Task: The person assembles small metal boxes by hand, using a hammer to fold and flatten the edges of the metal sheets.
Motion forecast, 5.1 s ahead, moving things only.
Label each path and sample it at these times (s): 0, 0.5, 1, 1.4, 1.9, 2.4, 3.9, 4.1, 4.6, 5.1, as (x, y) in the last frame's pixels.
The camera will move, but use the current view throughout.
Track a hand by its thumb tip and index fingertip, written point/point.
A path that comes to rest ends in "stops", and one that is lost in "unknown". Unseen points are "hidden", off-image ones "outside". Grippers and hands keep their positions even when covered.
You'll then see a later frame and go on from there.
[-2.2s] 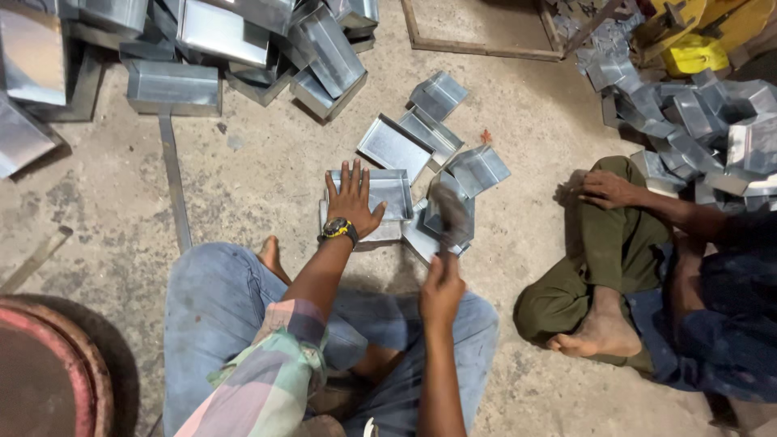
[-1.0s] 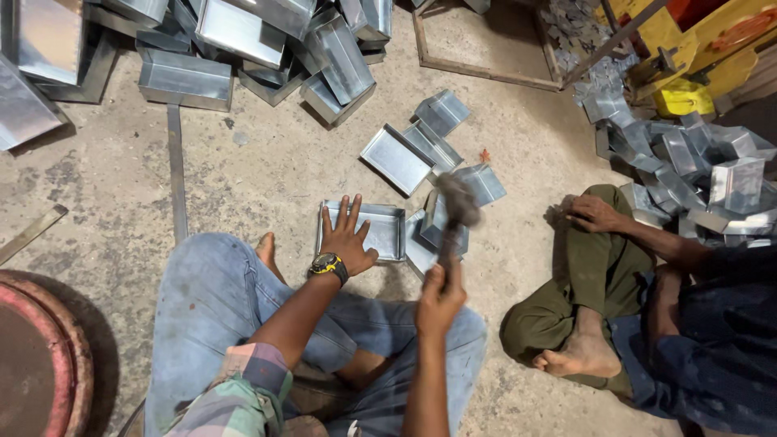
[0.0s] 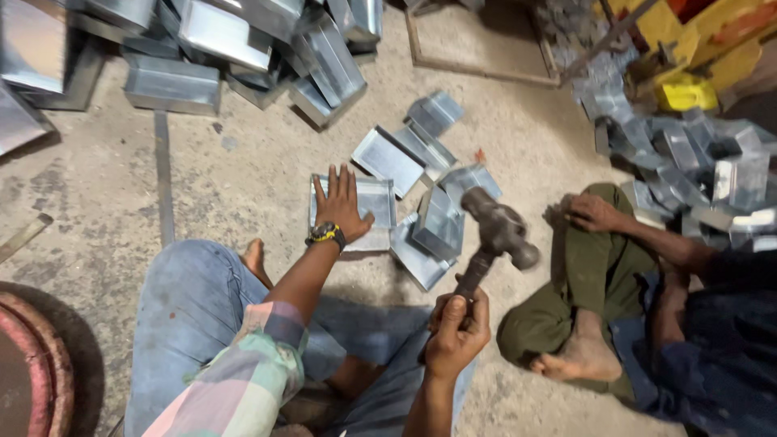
ball-peen hammer: (488, 252) (434, 238) (417, 238) (450, 243) (543, 284) (448, 241) (383, 245) (429, 260) (454, 257) (351, 233)
folded sheet-metal tray: (354, 204) (353, 203) (354, 235) (360, 217) (355, 224) (358, 221) (359, 227) (361, 219) (354, 227) (376, 227)
left hand: (370, 214)/(348, 169) (370, 219)/(351, 172) (363, 248)/(352, 208) (355, 204)/(357, 200) (354, 229)/(357, 211) (354, 226)/(357, 209) (349, 242)/(341, 221) (348, 216)/(352, 206) (311, 234)/(292, 207) (334, 232)/(329, 222)
right hand: (458, 297)/(457, 283) (428, 285)/(437, 279) (411, 273)/(416, 267) (437, 277)/(435, 274) (476, 264)/(461, 269) (429, 283)/(429, 277) (387, 293)/(397, 273) (422, 306)/(438, 284) (426, 306)/(452, 279) (363, 268)/(372, 238)

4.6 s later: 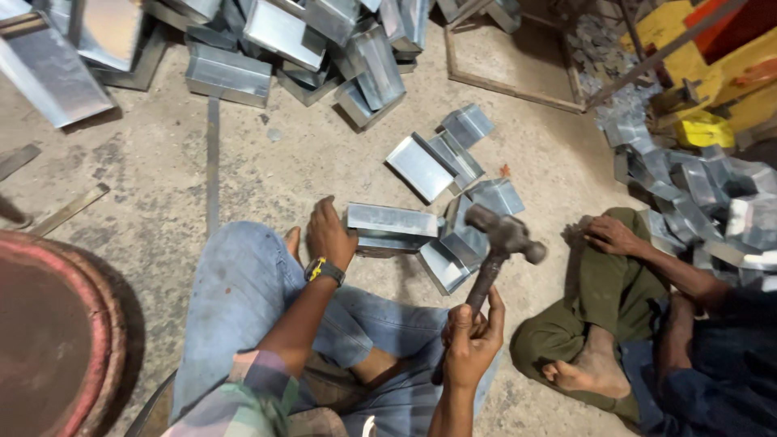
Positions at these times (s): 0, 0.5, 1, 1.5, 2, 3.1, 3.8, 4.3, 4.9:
ball-peen hammer: (494, 261) (395, 231) (398, 242) (421, 238) (468, 229) (518, 260) (470, 255) (448, 246) (449, 259)
folded sheet-metal tray: (391, 226) (409, 228) (406, 226) (408, 222) (391, 214) (374, 218) (383, 219) (384, 219) (376, 240)
left hand: (350, 229)/(334, 202) (369, 229)/(364, 219) (368, 230)/(365, 222) (367, 220)/(364, 210) (395, 201)/(397, 196) (377, 224)/(382, 208) (387, 215)/(391, 209) (387, 216)/(393, 206) (381, 236)/(366, 223)
right hand: (465, 304)/(490, 282) (403, 264)/(415, 237) (404, 279)/(419, 250) (417, 284)/(435, 256) (447, 271)/(474, 241) (495, 306)/(524, 283) (450, 295)/(473, 273) (436, 288)/(455, 266) (441, 291)/(453, 273)

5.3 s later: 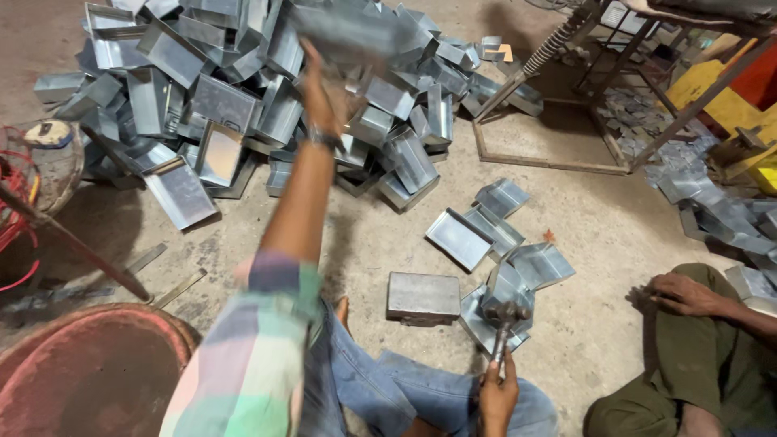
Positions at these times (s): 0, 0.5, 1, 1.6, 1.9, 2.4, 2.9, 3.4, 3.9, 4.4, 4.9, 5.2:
ball-peen hammer: (503, 333) (512, 338) (538, 346) (535, 342) (515, 328) (512, 299) (480, 310) (476, 300) (503, 316) (491, 303) (523, 307) (489, 309)
folded sheet-metal tray: (506, 289) (506, 289) (511, 290) (407, 291) (417, 291) (427, 276) (424, 284) (423, 297) (439, 297) (428, 275) (428, 279) (425, 287)
left hand: (308, 60)/(315, 64) (431, 269)/(427, 252) (496, 302)/(495, 302) (460, 318)/(447, 307) (428, 293)/(403, 262) (433, 283)/(416, 250) (431, 298)/(414, 257) (429, 312)/(414, 274) (432, 314)/(434, 278) (435, 292)/(422, 250) (437, 297)/(424, 253) (436, 309)/(423, 262)
right hand: (491, 359)/(505, 345) (498, 369)/(513, 353) (516, 373)/(534, 364) (515, 369)/(532, 355) (501, 363)/(519, 344) (492, 339)/(516, 320) (477, 348)/(489, 327) (473, 339)/(484, 318) (494, 351)/(508, 333) (482, 344)/(498, 322) (501, 350)/(525, 330) (484, 349)/(496, 326)

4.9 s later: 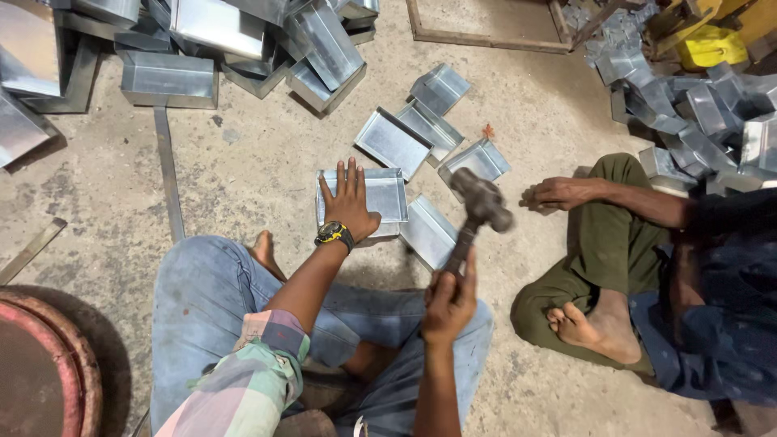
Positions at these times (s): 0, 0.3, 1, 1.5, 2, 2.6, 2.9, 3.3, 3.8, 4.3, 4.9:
ball-peen hammer: (471, 227) (433, 228) (445, 229) (444, 224) (427, 222) (379, 230) (370, 227) (503, 228) (460, 208) (460, 244) (487, 224)
folded sheet-metal tray: (363, 197) (360, 206) (362, 216) (359, 209) (353, 209) (377, 213) (378, 213) (358, 212) (365, 209) (369, 208) (349, 218)
left hand: (374, 214)/(356, 164) (374, 228)/(356, 175) (352, 189)/(356, 189) (366, 223)/(364, 198) (359, 220)/(359, 192) (340, 230)/(328, 208) (341, 230)/(328, 208) (353, 195)/(354, 187) (359, 195)/(359, 189) (333, 212)/(330, 191) (360, 223)/(354, 203)
right hand: (448, 274)/(472, 251) (428, 270)/(441, 245) (437, 269)/(450, 249) (435, 270)/(450, 246) (423, 266)/(433, 241) (384, 272)/(396, 242) (372, 273)/(387, 244) (458, 288)/(504, 256) (445, 265)/(470, 231) (451, 291)/(470, 259) (453, 266)/(480, 242)

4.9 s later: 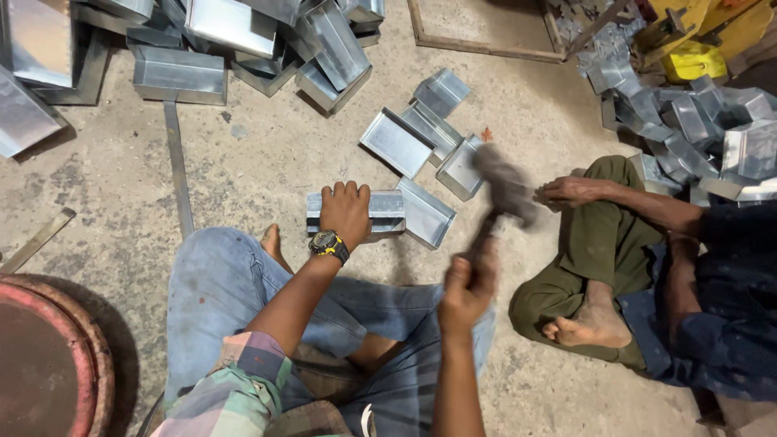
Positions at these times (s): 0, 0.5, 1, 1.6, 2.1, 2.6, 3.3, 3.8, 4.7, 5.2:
ball-peen hammer: (493, 215) (435, 224) (432, 220) (391, 221) (395, 217) (356, 208) (403, 228) (479, 185) (404, 230) (394, 235)
folded sheet-metal tray: (357, 210) (359, 209) (358, 205) (382, 202) (383, 209) (388, 206) (388, 211) (390, 210) (388, 213) (387, 217)
left hand: (366, 215)/(362, 196) (362, 207)/(366, 196) (364, 211)/(365, 190) (341, 222)/(330, 197) (341, 225)/(333, 202) (342, 220)/(335, 199) (341, 223)/(337, 202) (345, 224)/(337, 201) (343, 219)/(338, 197) (344, 227)/(333, 202)
right hand: (460, 254)/(486, 232) (420, 266)/(442, 240) (418, 263)/(438, 238) (392, 257)/(410, 234) (393, 275)/(409, 242) (376, 255)/(377, 221) (392, 278)/(410, 251) (441, 261)/(483, 225) (390, 276)/(406, 250) (397, 276)/(413, 251)

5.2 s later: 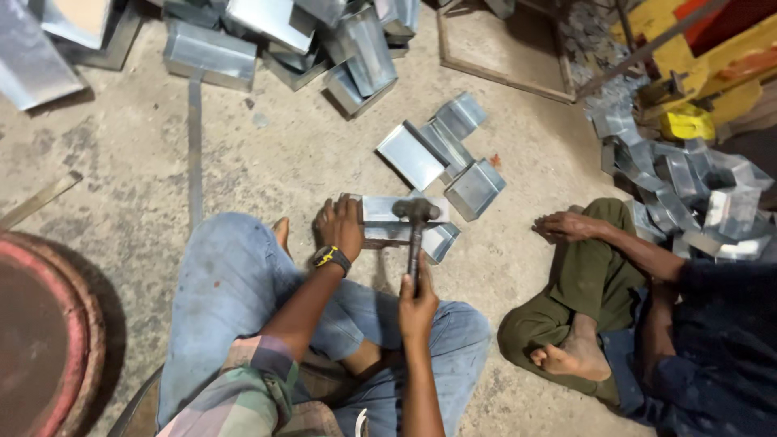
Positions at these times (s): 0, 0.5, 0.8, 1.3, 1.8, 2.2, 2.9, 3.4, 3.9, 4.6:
ball-peen hammer: (415, 235) (448, 239) (427, 245) (439, 238) (430, 244) (425, 248) (463, 248) (490, 256) (491, 258) (534, 248)
folded sheet-metal tray: (403, 217) (375, 198) (371, 196) (385, 184) (388, 192) outside hidden hidden hidden hidden
folded sheet-metal tray: (433, 235) (433, 235) (433, 235) (433, 235) (433, 235) (433, 235) (433, 235) (442, 209) (412, 202) (395, 192)
left hand: (360, 222)/(353, 196) (358, 222)/(352, 227) (371, 221)/(378, 243) (380, 212)/(383, 231) (379, 215)/(385, 224) outside (414, 219)/(419, 199) (447, 234)/(447, 233) (417, 224)/(414, 226) (398, 195)/(389, 158)
right hand: (413, 276)/(431, 254) (430, 278)/(450, 259) (419, 277)/(431, 258) (427, 285)/(443, 263) (425, 278)/(437, 258) (420, 284)/(431, 264) (447, 281)/(462, 267) (461, 285)/(482, 278) (460, 285)/(482, 275) (491, 292)/(522, 278)

